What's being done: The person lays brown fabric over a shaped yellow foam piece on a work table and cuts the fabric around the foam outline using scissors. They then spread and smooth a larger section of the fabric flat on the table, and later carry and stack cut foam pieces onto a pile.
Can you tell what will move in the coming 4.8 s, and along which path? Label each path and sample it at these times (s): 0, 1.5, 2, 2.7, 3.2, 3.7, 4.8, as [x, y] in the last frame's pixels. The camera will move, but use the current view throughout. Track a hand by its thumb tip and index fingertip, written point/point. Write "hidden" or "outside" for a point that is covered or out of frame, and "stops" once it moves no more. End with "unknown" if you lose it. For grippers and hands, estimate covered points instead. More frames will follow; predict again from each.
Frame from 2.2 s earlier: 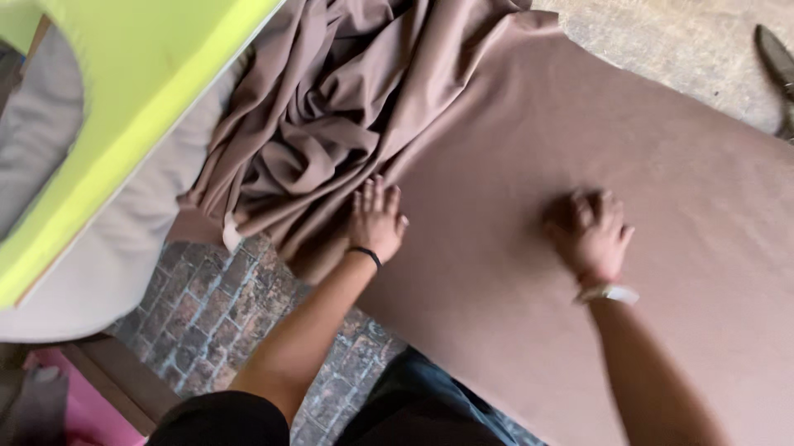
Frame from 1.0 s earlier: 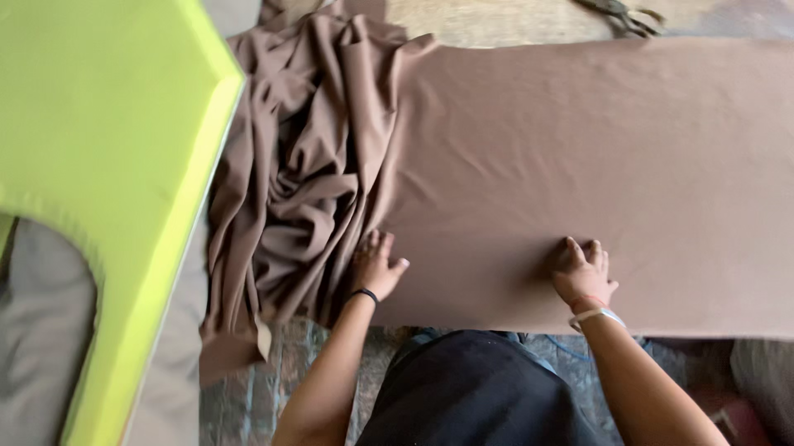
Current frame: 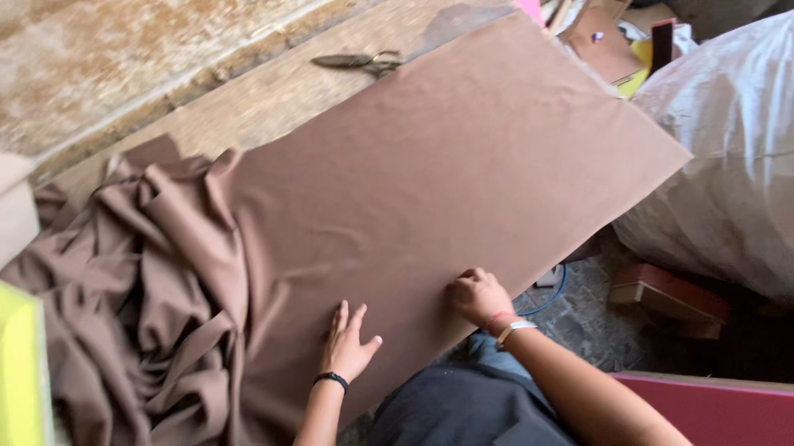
brown fabric: [366, 235] [388, 195] [389, 197] [380, 198] [381, 202] [377, 203] [332, 208]
left hand: [377, 340]/[361, 304] [482, 219]/[461, 201] [494, 191]/[445, 167] [492, 189]/[445, 169] [493, 184]/[444, 164] [478, 209]/[452, 195] outside
right hand: [458, 301]/[451, 285] [516, 189]/[508, 157] [494, 113]/[474, 79] [474, 45]/[471, 30] [478, 67]/[473, 48] [485, 175]/[458, 153] [419, 301]/[406, 293]

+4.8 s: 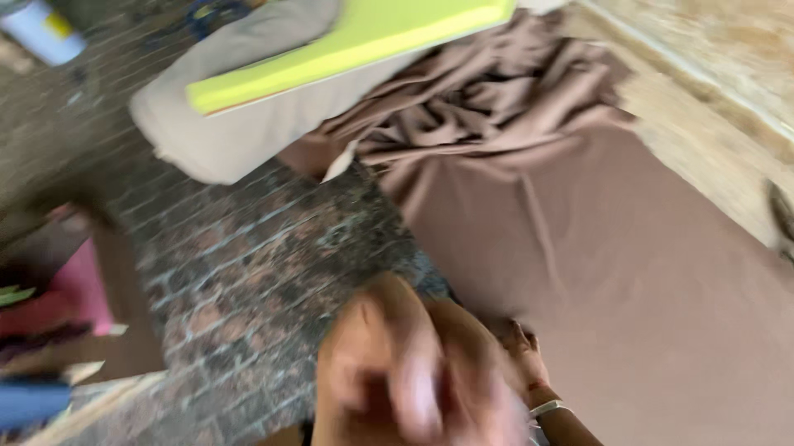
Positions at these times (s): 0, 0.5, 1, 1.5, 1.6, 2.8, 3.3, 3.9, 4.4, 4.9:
brown fabric: [583, 260] [736, 321] stops
large yellow foam panel with long arm: [403, 22] [403, 22] [403, 22] outside outside [503, 116] [634, 336] outside outside outside
left hand: [459, 384]/[426, 356] [210, 163]/[202, 155] [162, 156]/[165, 156] [325, 106]/[321, 86] [335, 89]/[326, 66] [357, 123]/[345, 139] [487, 241]/[459, 241] [526, 352]/[501, 345] [528, 350]/[500, 341] [533, 348]/[505, 341]
right hand: [488, 352]/[494, 338] [398, 282]/[399, 272] [321, 236]/[329, 228] [420, 165]/[427, 162] [448, 135]/[458, 132] [546, 204]/[546, 200] outside outside outside outside

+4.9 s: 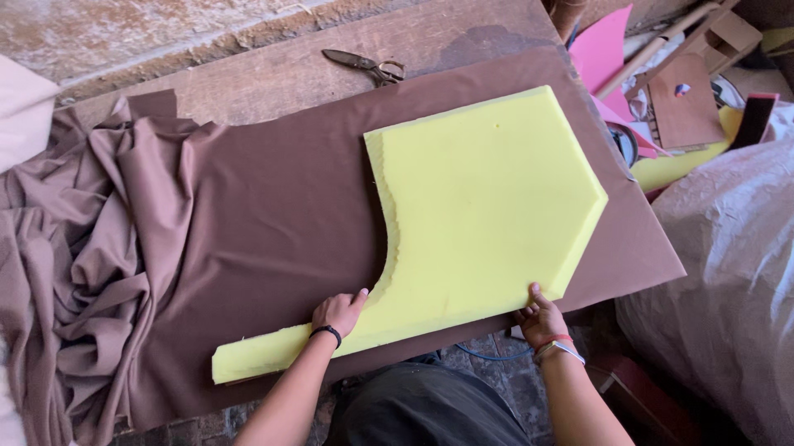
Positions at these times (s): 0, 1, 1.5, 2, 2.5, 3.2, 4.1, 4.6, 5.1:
large yellow foam panel with long arm: [478, 217] [138, 142] outside outside outside hidden hidden hidden hidden
left hand: [365, 290]/[356, 306] [114, 349]/[133, 364] outside outside outside outside outside outside outside
right hand: [536, 282]/[529, 285] [316, 185]/[308, 185] [99, 337]/[107, 347] [55, 344]/[54, 348] outside outside outside outside outside

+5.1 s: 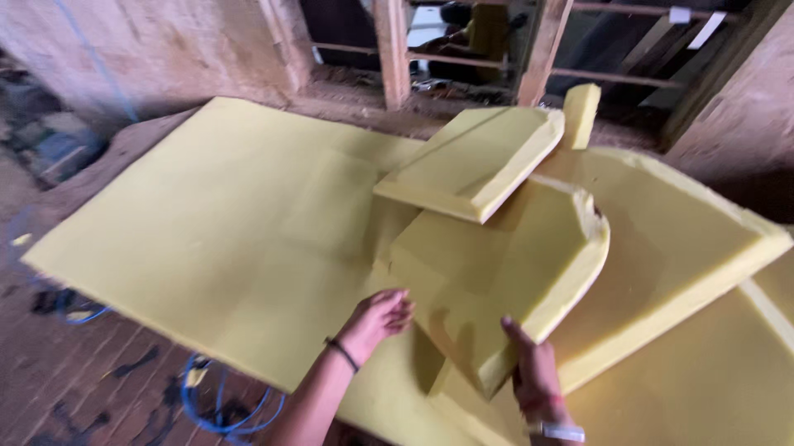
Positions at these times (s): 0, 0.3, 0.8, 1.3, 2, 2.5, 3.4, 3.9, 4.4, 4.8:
small yellow foam pad: [478, 159] [474, 161] [311, 154] [200, 220] [200, 220] [200, 220] [200, 220] [200, 220] [200, 220] hidden
small yellow foam pad: [502, 279] [479, 291] [363, 279] [237, 308] [237, 308] [237, 308] [237, 308] [237, 308] hidden hidden
medium yellow foam pad: [664, 260] [664, 260] [664, 260] [664, 260] [552, 268] [360, 220] [348, 243] stops
yellow foam panel with curved arm: [689, 378] [689, 378] [689, 378] [689, 378] [689, 378] [689, 378] [560, 368] [393, 179] [295, 227] [207, 243]
left hand: [395, 295]/[403, 296] [455, 196]/[463, 203] [312, 245]/[314, 242] [321, 339]/[317, 347] [460, 284]/[465, 309] [302, 274]/[317, 273] [426, 298]/[423, 318] [339, 60]/[288, 52] unknown
right hand: [509, 320]/[509, 316] [502, 345]/[498, 340] [398, 332]/[407, 319] [500, 350]/[491, 347] [559, 349]/[564, 346] [538, 366]/[558, 357] outside [641, 401]/[638, 354] [474, 334]/[471, 309] [307, 372]/[298, 365]

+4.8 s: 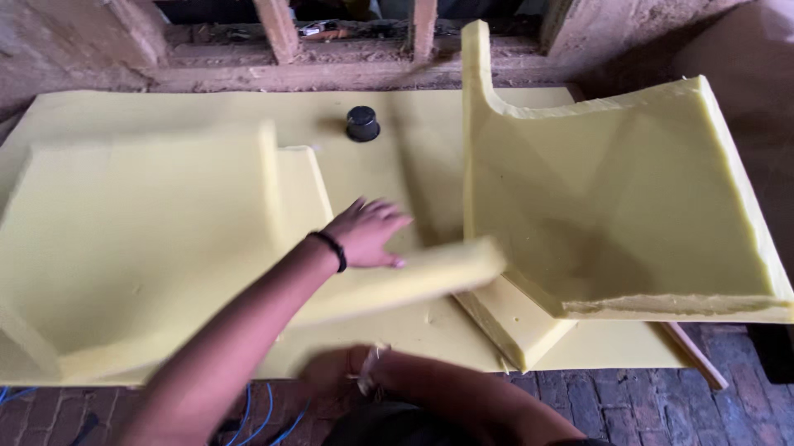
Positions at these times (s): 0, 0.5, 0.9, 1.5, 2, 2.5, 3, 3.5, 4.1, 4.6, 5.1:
yellow foam panel with curved arm: [155, 254] [191, 244] [191, 252] [176, 240] [171, 245] [176, 245] [231, 286] [231, 286] hidden hidden hidden
patched yellow foam panel with curved arm: [608, 204] [608, 204] [627, 211] [622, 208] [623, 208] [626, 223] [657, 238] outside outside outside outside
left hand: [400, 267]/[406, 217] [434, 297]/[427, 269] [444, 301]/[425, 281] [437, 292]/[423, 280] [435, 290]/[423, 279] [449, 294]/[439, 275] [516, 269]/[513, 245] [638, 337]/[632, 331] outside outside outside
right hand: [314, 355]/[301, 353] [562, 380]/[558, 396] [561, 315]/[553, 323] [597, 301]/[586, 291] [602, 297]/[590, 288] [626, 312]/[623, 297] [588, 377]/[564, 354] outside outside outside outside

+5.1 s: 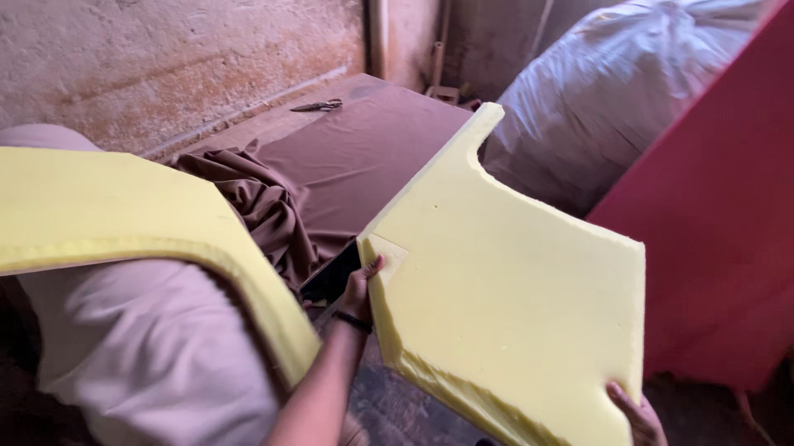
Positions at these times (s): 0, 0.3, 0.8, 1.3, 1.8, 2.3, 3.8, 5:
patched yellow foam panel with curved arm: [509, 304] [482, 175] [386, 123] [362, 149] [345, 158] [345, 154] [334, 159] [332, 161]
left hand: [374, 256]/[396, 256] [368, 216]/[392, 212] [354, 184]/[336, 187] [314, 226]/[310, 231] [300, 233]/[292, 243] [304, 232]/[293, 243] [287, 250]/[281, 253] [280, 268]/[274, 270]
right hand: [606, 382]/[597, 368] [531, 234]/[528, 228] [402, 170]/[407, 168] [412, 170]/[415, 174] [389, 178]/[389, 180] [392, 175]/[391, 176] [391, 180]/[382, 180] [316, 233]/[311, 234]

